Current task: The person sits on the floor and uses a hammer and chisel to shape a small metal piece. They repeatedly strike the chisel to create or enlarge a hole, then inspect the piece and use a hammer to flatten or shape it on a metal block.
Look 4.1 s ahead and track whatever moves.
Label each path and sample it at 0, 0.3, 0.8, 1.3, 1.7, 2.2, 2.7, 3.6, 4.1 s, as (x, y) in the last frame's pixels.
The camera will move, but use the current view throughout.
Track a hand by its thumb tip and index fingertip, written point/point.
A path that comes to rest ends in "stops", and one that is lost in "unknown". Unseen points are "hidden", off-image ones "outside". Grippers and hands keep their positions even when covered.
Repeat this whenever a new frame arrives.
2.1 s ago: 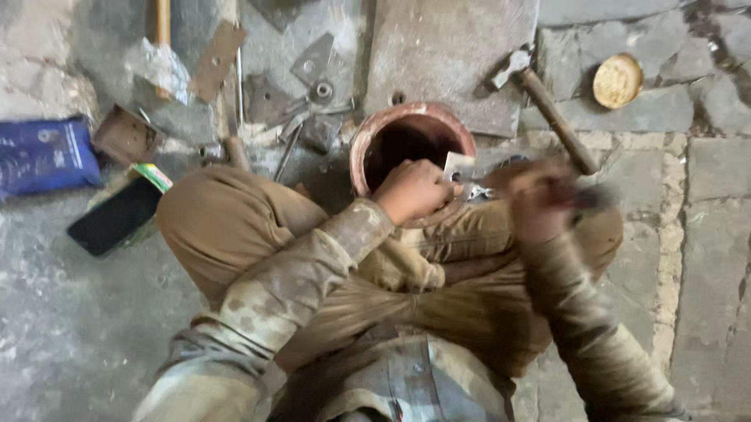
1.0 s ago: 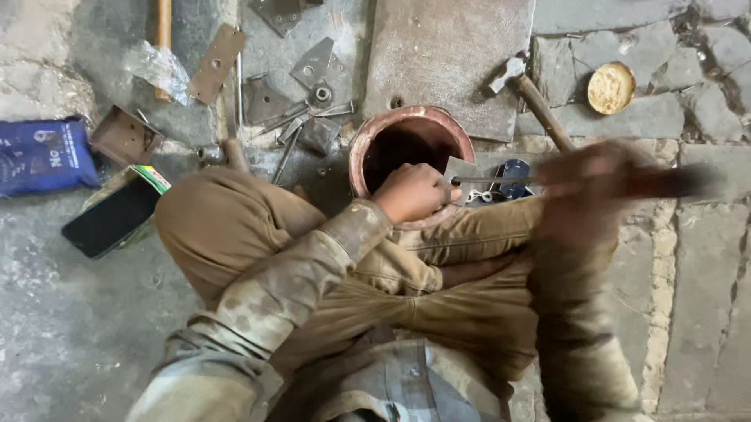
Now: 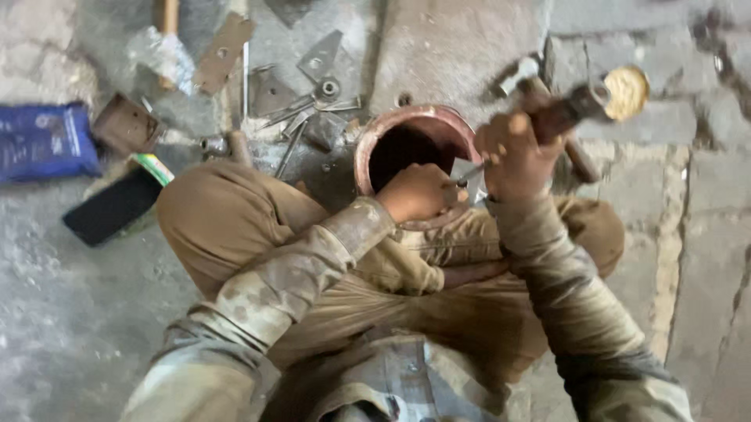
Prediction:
round file with red and black handle: (534, 131) (534, 152) (525, 150) (545, 179) (592, 187) (552, 212) (547, 231) (626, 228) (577, 224)
right hand: (558, 118)/(569, 95) (557, 132)/(567, 114) (549, 130)/(560, 112) (578, 175)/(569, 152) (579, 186)/(594, 172) (527, 181)/(538, 181) (537, 207)/(552, 183) (617, 202)/(629, 191) (498, 193)/(510, 167)

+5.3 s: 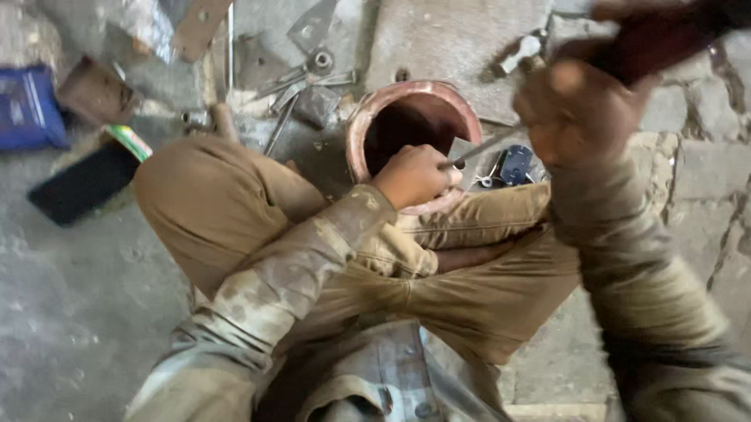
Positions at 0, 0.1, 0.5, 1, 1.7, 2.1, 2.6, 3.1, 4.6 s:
round file with red and black handle: (593, 84) (602, 98) (612, 134) (604, 123) (567, 100) (602, 111) (607, 140) (609, 172) (559, 116)
square metal plate with hole: (464, 159) (464, 156) (464, 153) (462, 154) (460, 151) (458, 142) (460, 145) (456, 143) (463, 156)
left hand: (457, 177)/(446, 180) (458, 175)/(446, 178) (458, 183)/(442, 178) (452, 173)/(440, 179) (446, 175)/(441, 173) (456, 170)/(438, 174) (453, 165)/(437, 175) (450, 164)/(435, 170) (457, 167)/(440, 172)
right hand: (557, 94)/(598, 42) (570, 96)/(604, 47) (633, 103)/(656, 56) (550, 141)/(568, 114) (533, 98)/(543, 71) (555, 125)/(555, 111) (616, 110)/(611, 124) (606, 142)/(597, 156) (559, 91)/(599, 57)

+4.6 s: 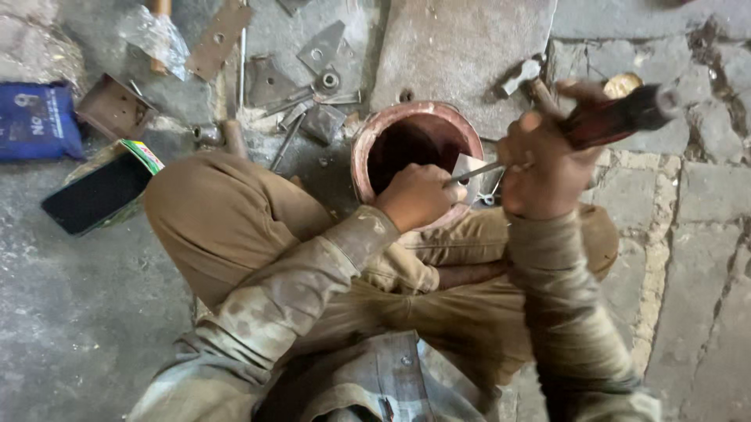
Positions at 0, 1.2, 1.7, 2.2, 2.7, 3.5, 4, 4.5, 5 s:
round file with red and black handle: (557, 137) (603, 174) (557, 165) (549, 199) (546, 244) (537, 256) (519, 256) (523, 241) (507, 235)
square metal plate with hole: (468, 175) (468, 172) (467, 172) (465, 180) (469, 187) (500, 211) (485, 214) (477, 217) (467, 209)
left hand: (462, 185)/(446, 189) (465, 199)/(449, 196) (458, 188)/(445, 193) (456, 193)/(445, 196) (452, 196)/(442, 203) (453, 203)/(469, 169) (463, 210)/(482, 198) (449, 196)/(464, 200) (451, 209)/(464, 197)
right hand: (557, 115)/(593, 84) (560, 157)/(617, 127) (512, 167)/(563, 128) (522, 167)/(562, 137) (570, 219)/(590, 207) (510, 237)/(509, 229) (492, 235)/(493, 234) (482, 232)/(485, 238) (475, 226)/(478, 228)

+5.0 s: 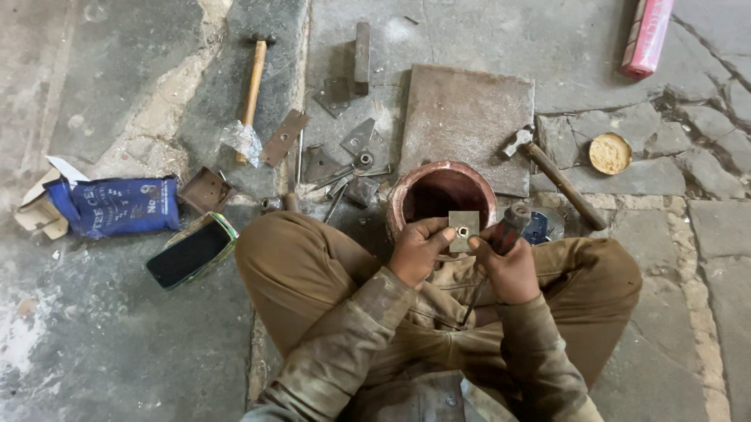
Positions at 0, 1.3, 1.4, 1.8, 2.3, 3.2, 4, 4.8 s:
round file with red and black handle: (500, 244) (627, 280) (614, 277) (618, 251) (537, 180) (501, 166) (503, 189) (513, 233)
left hand: (451, 232)/(460, 225) (478, 208)/(468, 225) (479, 211)/(466, 238) (465, 202)/(449, 226) (460, 197)/(447, 215) (462, 200)/(445, 225) (454, 197)/(434, 222) (458, 195)/(439, 222)
right hand: (473, 242)/(477, 244) (709, 282)/(668, 286) (710, 286)/(673, 289) (720, 248)/(682, 266) (581, 156)/(568, 157) (509, 141)/(505, 144) (527, 156)/(521, 157) (506, 217)/(500, 216)

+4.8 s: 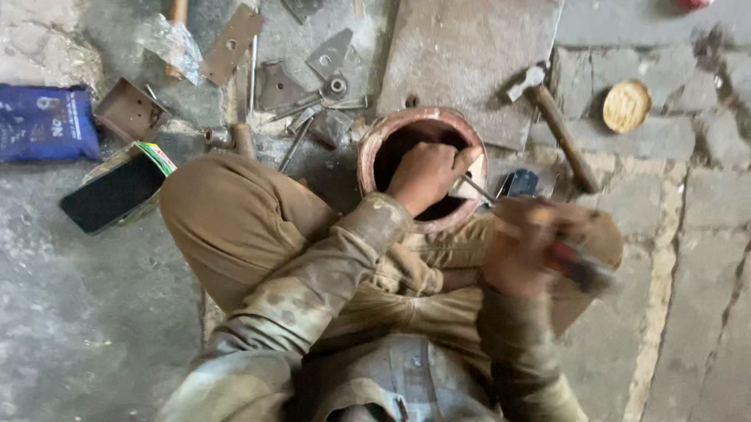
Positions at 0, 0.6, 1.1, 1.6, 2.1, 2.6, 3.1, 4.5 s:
round file with red and black handle: (540, 238) (558, 270) (590, 218) (603, 163) (605, 156) (563, 162) (582, 150) (541, 237)
square metal plate with hole: (467, 181) (465, 179) (464, 180) (466, 182) (463, 177) (460, 182) (457, 178) (456, 169)
right hand: (538, 215)/(530, 210) (534, 230)/(525, 223) (590, 196)/(577, 189) (611, 136)/(594, 130) (595, 154)/(588, 138) (586, 157)/(576, 154) (573, 161)/(603, 146) (523, 213)/(522, 222)

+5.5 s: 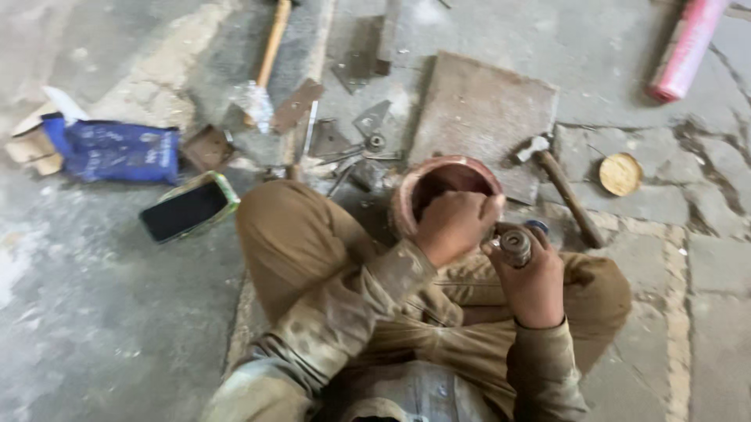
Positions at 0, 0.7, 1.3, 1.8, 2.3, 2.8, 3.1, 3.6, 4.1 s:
round file with red and black handle: (513, 246) (540, 270) (520, 273) (519, 272) (603, 288) hidden hidden hidden hidden
square metal plate with hole: hidden (481, 248) (476, 255) (473, 256) (535, 258) hidden hidden hidden hidden
small metal lock part: hidden (458, 234) hidden hidden (462, 253) (457, 214) (455, 193) outside (355, 79)
wide reddish pipe section: (446, 202) (446, 202) (446, 202) (446, 202) (446, 202) (458, 219) (456, 191) outside (148, 20)
left hand: (497, 198)/(476, 223) (460, 245)/(465, 224) (462, 251)/(473, 239) (467, 246)/(478, 241) (471, 254)/(478, 239) (434, 284)/(428, 277) (442, 201)/(449, 195) outside (354, 80)/(358, 73)
right hand: (497, 251)/(507, 234) (495, 268)/(501, 250) (483, 271)/(491, 262) (482, 272)/(493, 262) (546, 271)/(547, 259) (557, 289)/(562, 274) (558, 267)/(565, 252) (534, 241)/(544, 225) (522, 219)/(536, 197)

